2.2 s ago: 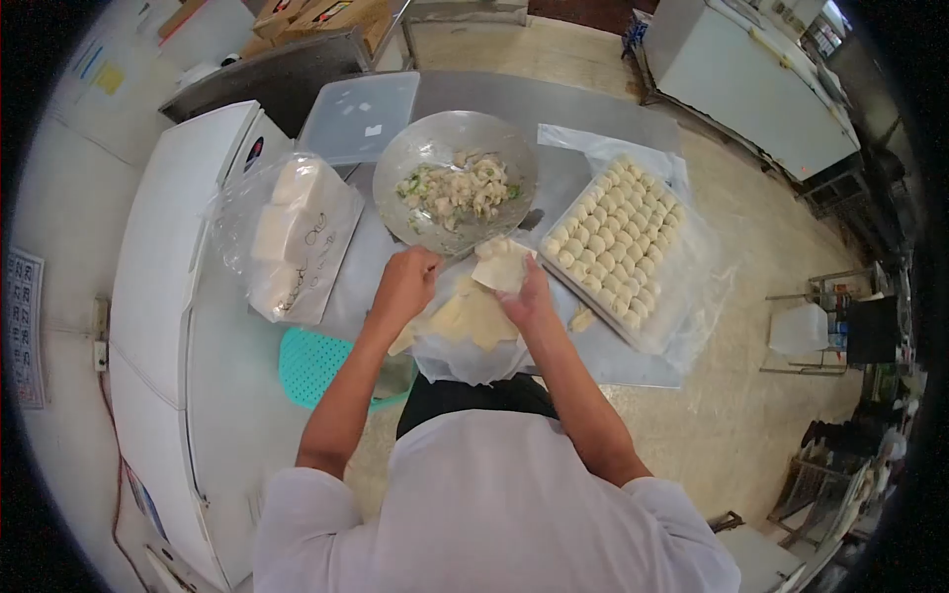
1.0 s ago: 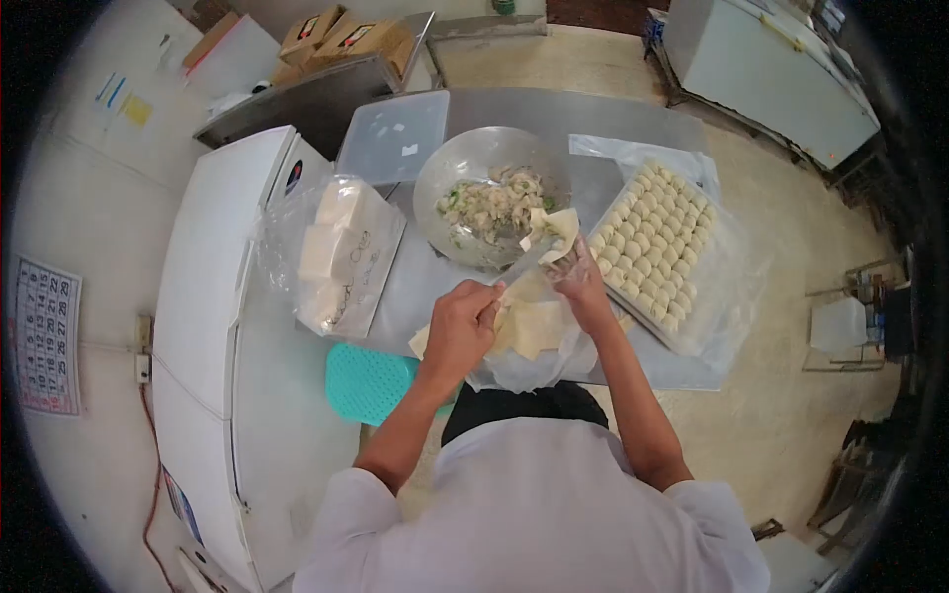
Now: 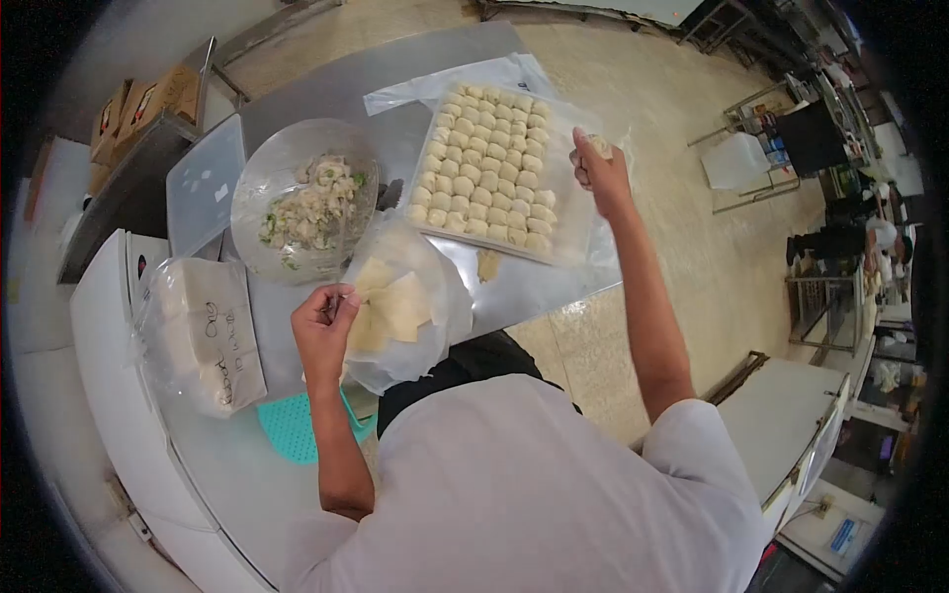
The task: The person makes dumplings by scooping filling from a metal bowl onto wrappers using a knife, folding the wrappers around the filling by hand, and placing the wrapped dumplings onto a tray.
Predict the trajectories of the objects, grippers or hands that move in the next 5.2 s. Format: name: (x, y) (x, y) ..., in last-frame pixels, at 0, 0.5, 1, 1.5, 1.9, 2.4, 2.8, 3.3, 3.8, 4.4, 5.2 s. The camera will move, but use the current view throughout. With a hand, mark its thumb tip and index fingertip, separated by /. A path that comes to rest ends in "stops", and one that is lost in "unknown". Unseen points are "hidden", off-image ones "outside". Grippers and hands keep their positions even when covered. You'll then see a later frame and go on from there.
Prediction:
metal table knife: (350, 267) (335, 280) (303, 317) (300, 334) (312, 326) (325, 306) (327, 313) (265, 259) (293, 273) (354, 274) (339, 276)
pale yellow dumpling wrapper: (598, 148) (546, 169) hidden hidden hidden hidden hidden hidden hidden hidden hidden
pale yellow dumpling wrapper: hidden hidden hidden hidden hidden hidden (383, 288) (390, 259) (397, 250) (406, 228) (378, 223)
left hand: (354, 296)/(350, 293) (347, 304)/(342, 302) (322, 337)/(316, 333) (318, 353)/(310, 346) (328, 349)/(320, 341) (341, 336)/(333, 331) (342, 338)/(337, 334) (260, 278)/(257, 262) (284, 288)/(284, 281) (352, 314)/(355, 292) (331, 318)/(335, 292)
right hand: (586, 130)/(581, 148) (562, 185)/(541, 164) (525, 208)/(505, 180) (379, 323)/(375, 312) (382, 329)/(384, 318) (388, 321)/(387, 313) (391, 285)/(384, 278) (405, 241)/(383, 241) (406, 241)/(395, 235) (418, 215)/(394, 210) (392, 258)/(377, 218)

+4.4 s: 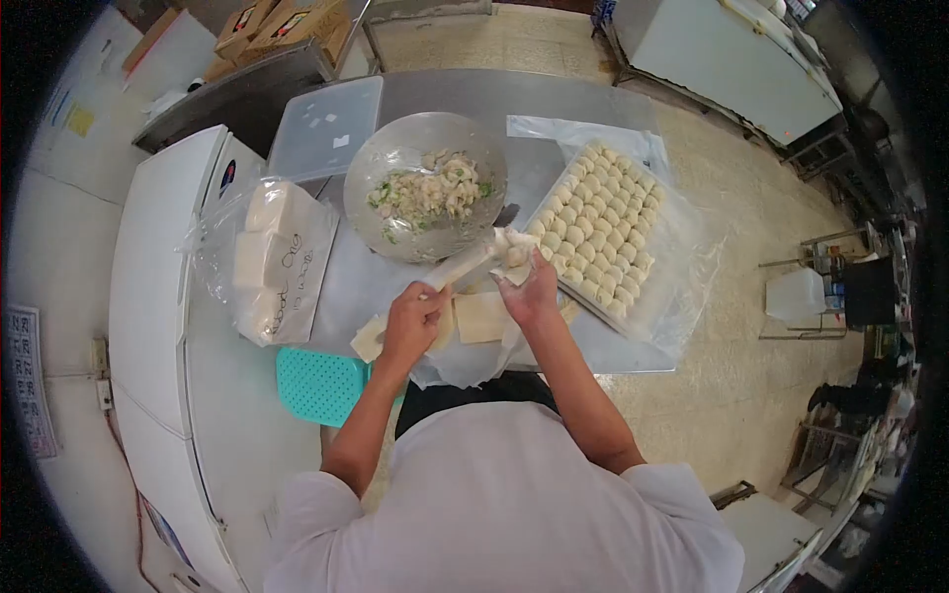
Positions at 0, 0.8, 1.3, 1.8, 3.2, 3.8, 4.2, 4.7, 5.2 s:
metal table knife: (457, 271) (463, 269) (458, 275) (486, 278) (386, 289) (376, 308) (459, 289) (380, 243) (395, 216)
pale yellow dumpling wrapper: (517, 252) (509, 239) (583, 265) (726, 239) (652, 246) hidden hidden hidden hidden
pale yellow dumpling wrapper: (479, 317) (479, 317) (479, 317) (479, 317) (479, 317) (475, 319) (483, 325) (528, 274) (485, 271)
left hand: (439, 306)/(452, 288) (439, 302)/(455, 282) (431, 307)/(450, 274) (464, 309)/(482, 279) (377, 323)/(381, 290) (371, 341)/(368, 311) (474, 319)/(466, 316) (373, 269)/(376, 249) (379, 228)/(378, 223)
right hand: (534, 245)/(513, 232) (511, 274)/(508, 234) (576, 254)/(565, 260) (724, 223)/(706, 236) (659, 261)/(652, 232) (481, 322)/(477, 318) (483, 311)/(483, 309) (563, 261)/(531, 247) (502, 255)/(484, 253)

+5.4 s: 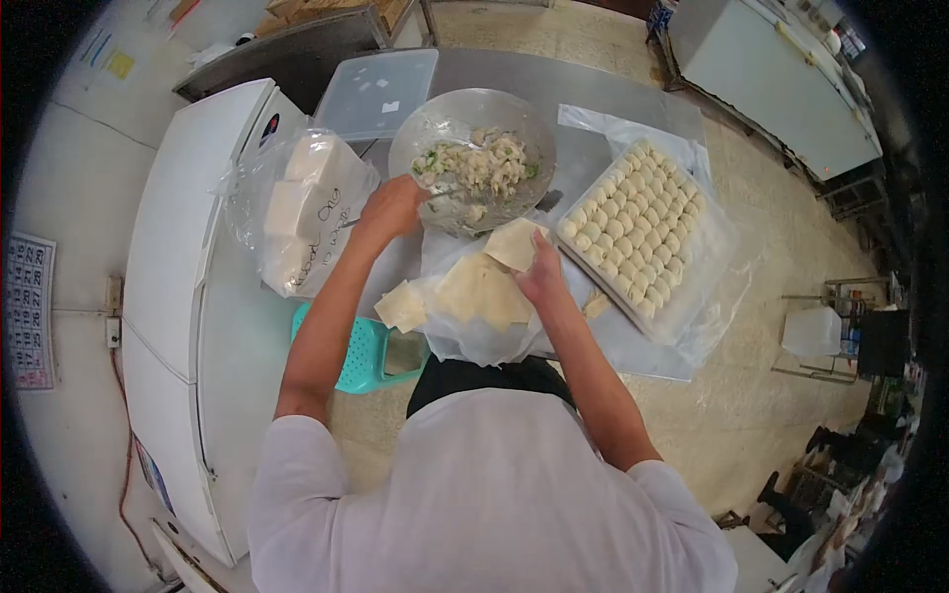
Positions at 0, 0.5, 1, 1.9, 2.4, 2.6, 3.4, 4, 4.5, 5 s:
metal table knife: (430, 196) (481, 245) (474, 245) (477, 264) (554, 218) (582, 217) (620, 228) (496, 216) (408, 247) (435, 180)
pale yellow dumpling wrapper: (515, 245) (519, 244) (525, 223) (512, 240) (584, 230) (605, 238) (714, 238) (698, 232) hidden hidden
pale yellow dumpling wrapper: hidden hidden hidden hidden hidden hidden hidden hidden (496, 295) (531, 270)
left hand: (420, 212)/(425, 208) (465, 267)/(477, 253) (450, 270)/(465, 254) (445, 282)/(468, 265) (567, 256)/(559, 238) (599, 253)/(591, 239) (600, 250)/(606, 231) (485, 248)/(484, 228) (411, 279)/(406, 263) (428, 201)/(434, 185)
right hand: (536, 227)/(520, 223) (547, 233)/(523, 221) (548, 209)/(528, 194) (505, 247)/(510, 208) (579, 218)/(567, 203) (608, 232)/(593, 215) (709, 242)/(715, 228) (702, 251)/(699, 223) (493, 312)/(492, 301) (562, 244)/(539, 240)

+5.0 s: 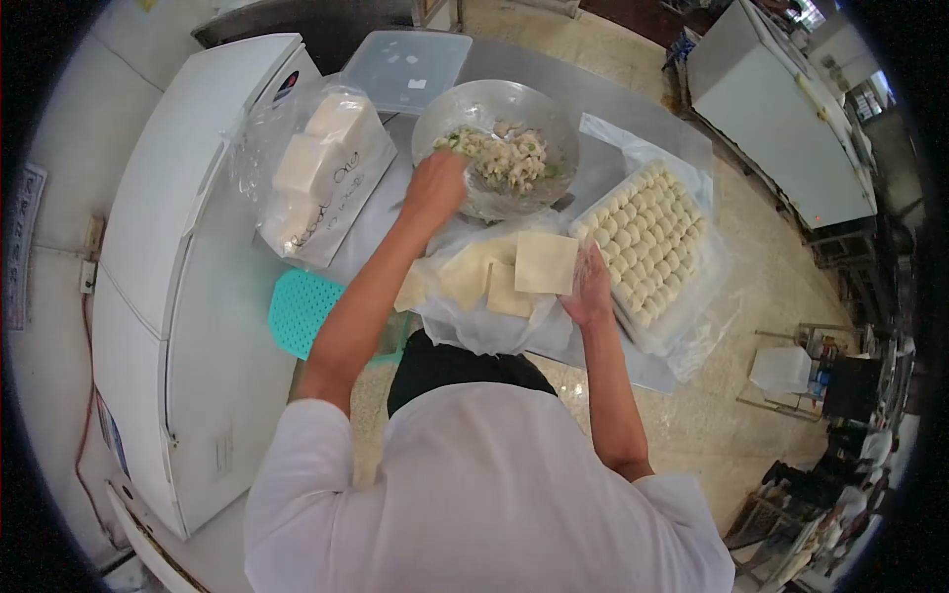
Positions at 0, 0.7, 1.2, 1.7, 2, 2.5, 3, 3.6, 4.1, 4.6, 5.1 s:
metal table knife: (464, 160) (469, 167) (480, 218) (500, 244) (460, 175) (453, 206) (496, 248) (541, 262) (537, 229) (531, 231) (499, 221)
pale yellow dumpling wrapper: (546, 264) (538, 244) (527, 236) (547, 228) (546, 234) (521, 243) (547, 237) (572, 249) (718, 269) (707, 244) (705, 246)
left hand: (453, 180)/(462, 165) (456, 181)/(459, 178) (455, 234)/(457, 230) (479, 272)/(500, 259) (438, 190)/(445, 181) (426, 225)/(427, 219) (466, 272)/(486, 261) (509, 278)/(528, 263) (508, 257)/(529, 230) (505, 256)/(524, 228) (475, 249)/(492, 218)
right hand: (580, 243)/(558, 236) (560, 234)/(542, 225) (554, 226)/(534, 216) (572, 226)/(553, 206) (568, 227)/(555, 214) (541, 233)/(525, 225) (573, 236)/(553, 217) (554, 258)/(572, 225) (716, 253)/(695, 262) (704, 265)/(705, 242) (703, 269)/(708, 240)

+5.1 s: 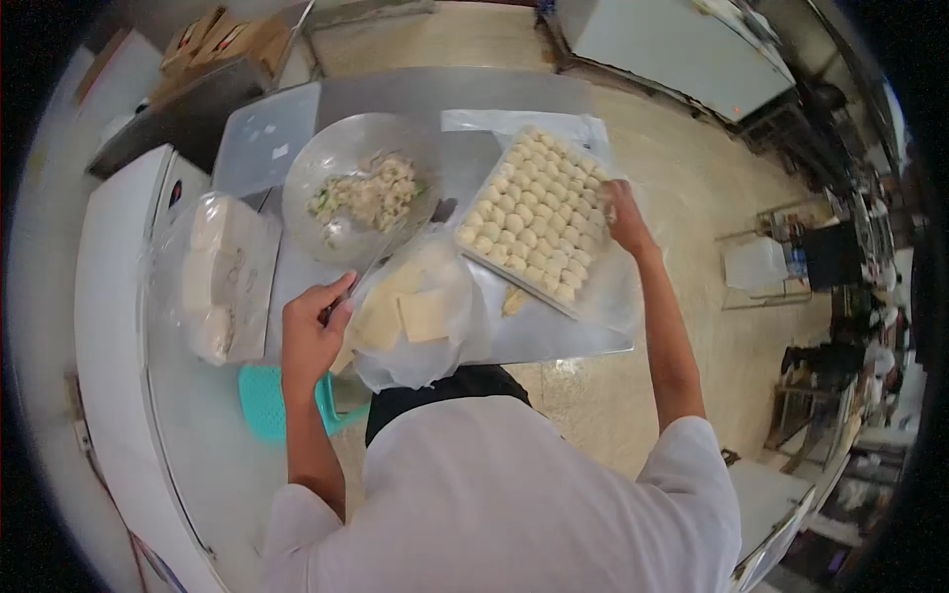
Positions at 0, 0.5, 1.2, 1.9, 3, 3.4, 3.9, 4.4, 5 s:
metal table knife: (359, 274) (319, 300) (345, 218) (355, 215) (385, 287) (401, 275) (404, 280) (395, 266) (393, 269)
pale yellow dumpling wrapper: (424, 316) (417, 314) (461, 273) (428, 274) (439, 256) (448, 245) (448, 255) (629, 206) (610, 179)
left hand: (349, 309)/(351, 275) (319, 324)/(314, 293) (344, 239)/(348, 226) (344, 245)/(347, 239) (368, 327)/(384, 299) (384, 320)/(398, 289) (382, 322)/(405, 292) (378, 305)/(389, 269) (376, 309)/(385, 274)
right hand: (613, 217)/(606, 187) (419, 334)/(415, 322) (479, 249)/(451, 250) (441, 254)/(425, 257) (456, 238)/(433, 234) (457, 230)/(435, 224) (436, 265)/(441, 234) (618, 188)/(612, 205) (619, 194)/(610, 176)

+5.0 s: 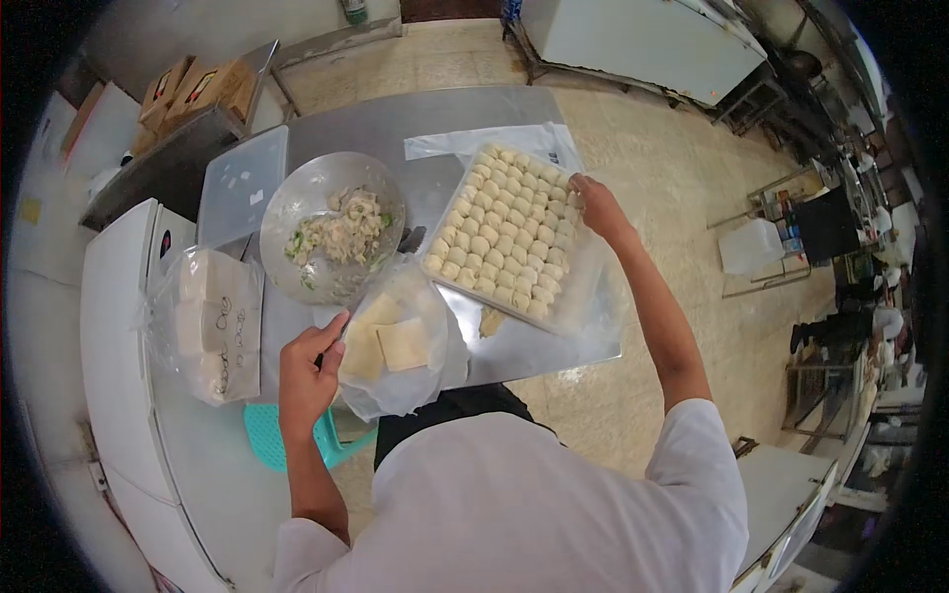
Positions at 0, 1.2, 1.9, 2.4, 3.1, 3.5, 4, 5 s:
metal table knife: (351, 308) (309, 341) (312, 263) (327, 290) (336, 288) (335, 297) (370, 318) (367, 328)
pale yellow dumpling wrapper: (403, 345) (401, 347) (413, 310) (399, 294) (393, 293) (390, 292) (413, 274) (424, 293)
left hand: (341, 347)/(345, 314) (308, 369)/(304, 344) (305, 278)/(306, 273) (308, 303)/(315, 300) (318, 301)/(332, 288) (325, 321)/(336, 305) (355, 351)/(363, 329) (357, 362)/(368, 338)
right hand: (584, 201)/(573, 183) (396, 344)/(394, 342) (430, 295)/(410, 295) (417, 275)/(400, 273) (410, 269)/(391, 271) (408, 268)/(388, 267) (426, 263)/(405, 257) (438, 273)/(424, 264)

